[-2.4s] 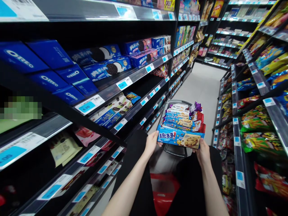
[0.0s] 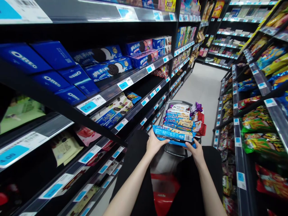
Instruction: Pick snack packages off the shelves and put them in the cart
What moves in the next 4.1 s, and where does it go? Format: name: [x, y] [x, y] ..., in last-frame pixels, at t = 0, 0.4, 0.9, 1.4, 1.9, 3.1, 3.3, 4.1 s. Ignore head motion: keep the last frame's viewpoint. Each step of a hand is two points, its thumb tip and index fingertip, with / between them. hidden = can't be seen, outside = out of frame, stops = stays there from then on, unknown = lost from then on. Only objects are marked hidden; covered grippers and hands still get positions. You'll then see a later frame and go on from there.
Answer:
blue Chips Ahoy cookie pack: [174, 135] [174, 134] [177, 134] [178, 134] [174, 140] [179, 145] [179, 144] [177, 142]
left hand: [167, 141]/[156, 128] [167, 139]/[155, 127] [163, 132]/[160, 128] [159, 131]/[161, 130] [156, 133]/[157, 130] [167, 142]/[167, 136] [166, 141]/[167, 136] [158, 129]/[161, 131]
right hand: [186, 143]/[187, 137] [186, 143]/[187, 137] [193, 140]/[192, 136] [195, 140]/[194, 136] [192, 148]/[191, 135] [191, 145]/[189, 138] [191, 144]/[190, 138] [198, 138]/[192, 139]

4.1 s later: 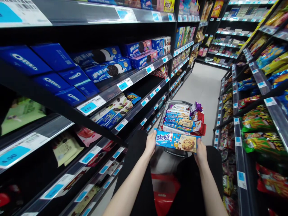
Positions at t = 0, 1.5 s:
left hand: [157, 129]/[161, 131] [167, 138]/[166, 132]

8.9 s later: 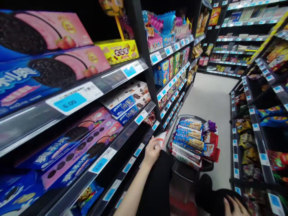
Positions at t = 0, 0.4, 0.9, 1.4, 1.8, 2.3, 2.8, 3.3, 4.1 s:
red and white candy bag: [158, 142] [185, 212] [189, 182] [188, 178] [190, 182] [192, 185] [190, 176] [191, 176] [191, 180]
left hand: [160, 145]/[161, 147] outside [184, 186]/[183, 176] [183, 176]/[183, 173] [182, 174]/[179, 178] [182, 177]/[183, 175] [181, 170]/[178, 177] [180, 171]/[181, 173] [181, 172]/[178, 173]
right hand: [223, 193]/[226, 187] [198, 214]/[193, 182] [196, 193]/[204, 166] [196, 181]/[194, 178] [198, 180]/[199, 186] [205, 184]/[202, 182] [201, 181]/[199, 182] [203, 182]/[200, 183] [202, 184]/[201, 180]

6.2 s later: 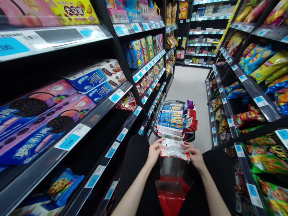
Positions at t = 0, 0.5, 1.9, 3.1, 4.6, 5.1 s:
red and white candy bag: [174, 149] [176, 147] [188, 115] [190, 117] stops
red and white candy bag: hidden hidden [127, 103] [125, 102] [172, 143] [173, 144]
shopping cart: [174, 124] [174, 124] [168, 124] [174, 124] stops
left hand: [164, 148]/[165, 150] [168, 147]/[166, 148] [169, 152]/[171, 150] [124, 107]/[119, 106] [169, 146]/[167, 137] [167, 143]/[168, 141]
right hand: [183, 153]/[183, 152] [185, 146]/[184, 144] [189, 119]/[193, 117] [193, 136]/[192, 138] [179, 147]/[179, 138] [181, 146]/[179, 141]

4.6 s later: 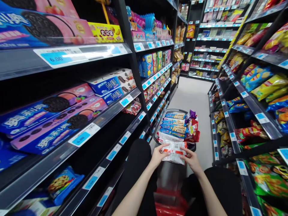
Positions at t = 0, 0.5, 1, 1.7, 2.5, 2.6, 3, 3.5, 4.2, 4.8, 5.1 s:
left hand: [171, 154]/[169, 145] [169, 151]/[170, 149] [168, 149]/[169, 153] [172, 153]/[173, 148] [170, 148]/[169, 152] [170, 148]/[168, 151] [169, 150]/[166, 144] [170, 149]/[170, 149] [167, 147]/[167, 153] [168, 148]/[165, 142] [166, 147]/[166, 147]
right hand: [181, 156]/[181, 146] [182, 155]/[181, 150] [183, 149]/[185, 154] [180, 155]/[180, 154] [181, 149]/[182, 154] [181, 149]/[182, 153] [185, 150]/[185, 151] [187, 151]/[184, 147] [187, 150]/[186, 155] [185, 151]/[186, 144] [185, 151]/[184, 149]

